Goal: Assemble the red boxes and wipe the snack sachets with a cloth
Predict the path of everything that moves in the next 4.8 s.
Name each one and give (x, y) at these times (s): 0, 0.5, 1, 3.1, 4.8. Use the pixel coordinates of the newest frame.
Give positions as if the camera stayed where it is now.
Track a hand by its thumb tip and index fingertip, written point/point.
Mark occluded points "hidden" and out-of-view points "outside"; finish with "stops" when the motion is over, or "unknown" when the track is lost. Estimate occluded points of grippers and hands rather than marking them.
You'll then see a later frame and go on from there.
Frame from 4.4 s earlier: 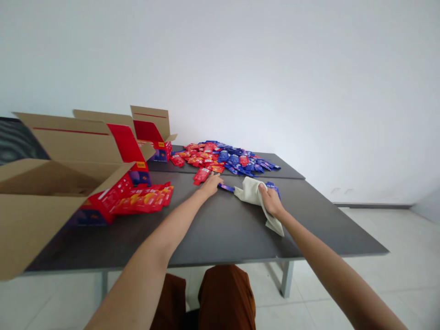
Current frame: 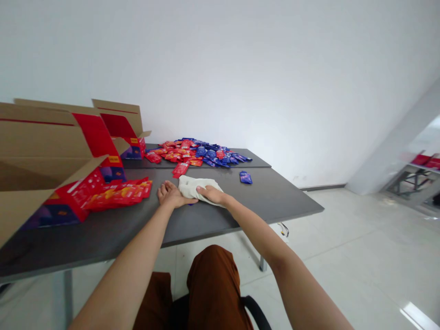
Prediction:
white cloth: (197, 188) (204, 182) (196, 185) hidden (217, 173)
blue snack sachet: hidden (189, 195) hidden (187, 194) (201, 198)
left hand: (195, 201)/(170, 180) (194, 197)/(163, 180) (193, 198)/(162, 181) (183, 200)/(186, 186) (190, 197)/(192, 189)
right hand: (195, 187)/(195, 191) (190, 188)/(189, 183) (187, 184)/(188, 185) unknown

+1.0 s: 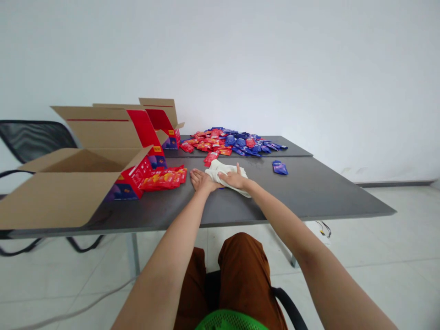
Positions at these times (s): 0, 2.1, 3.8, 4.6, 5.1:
white cloth: (227, 174) hidden (249, 162) (233, 173) (235, 171)
blue snack sachet: hidden (219, 182) (232, 187) stops
left hand: (224, 186)/(196, 169) (214, 187)/(217, 175) (221, 185)/(222, 178) (213, 183)/(218, 177) (214, 185)/(220, 178)

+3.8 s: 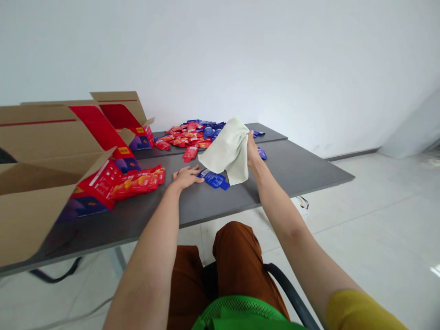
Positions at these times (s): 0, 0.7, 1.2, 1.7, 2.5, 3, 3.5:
white cloth: (228, 151) (212, 165) (215, 164) (221, 173) (250, 181) (237, 169) (231, 163)
blue snack sachet: (215, 180) (216, 181) (217, 180) (215, 178) (213, 175) (205, 169) (191, 176)
right hand: (247, 130)/(236, 133) (205, 171)/(207, 170) (214, 154)/(218, 166) (208, 186)/(202, 171) (242, 193)/(230, 182) (224, 177)/(218, 169) (214, 172)/(213, 165)

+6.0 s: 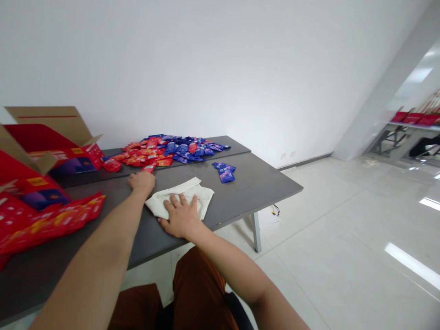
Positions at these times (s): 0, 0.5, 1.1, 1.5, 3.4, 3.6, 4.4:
white cloth: (181, 197) (180, 199) (192, 194) (175, 199) (141, 224) (136, 221) (155, 218)
red snack sachet: (148, 170) (144, 174) (155, 205) (152, 210) hidden hidden (152, 196)
left hand: (152, 175)/(144, 175) (134, 174)/(128, 170) (154, 196)/(147, 183) (156, 204)/(145, 197) unknown
right hand: (158, 218)/(164, 201) (163, 213)/(164, 201) (189, 197)/(193, 193) (178, 187)/(183, 193) (153, 223)/(159, 206) (151, 214)/(152, 204) (168, 217)/(162, 201)

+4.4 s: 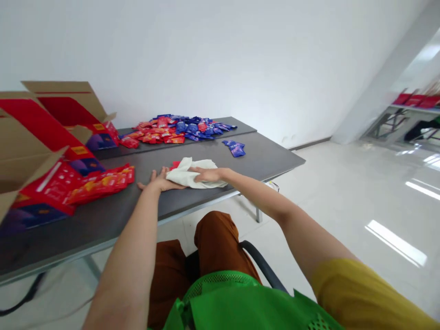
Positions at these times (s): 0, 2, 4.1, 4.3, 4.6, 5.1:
white cloth: (195, 172) hidden (183, 160) (178, 162) (182, 159) (182, 159)
left hand: (185, 186)/(172, 168) (168, 172)/(168, 167) (181, 172)/(164, 167) unknown

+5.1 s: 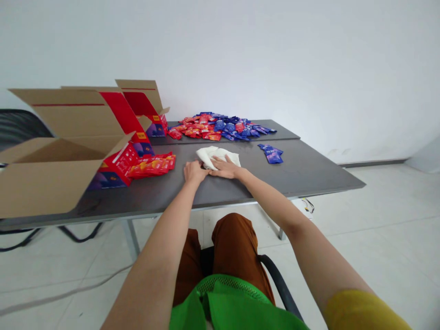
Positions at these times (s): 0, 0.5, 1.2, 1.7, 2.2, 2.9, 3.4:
right hand: (210, 172)/(206, 161) (215, 159)/(215, 156) (210, 161)/(208, 158) (208, 164)/(205, 160) (215, 160)/(215, 167) (209, 165)/(207, 165) unknown

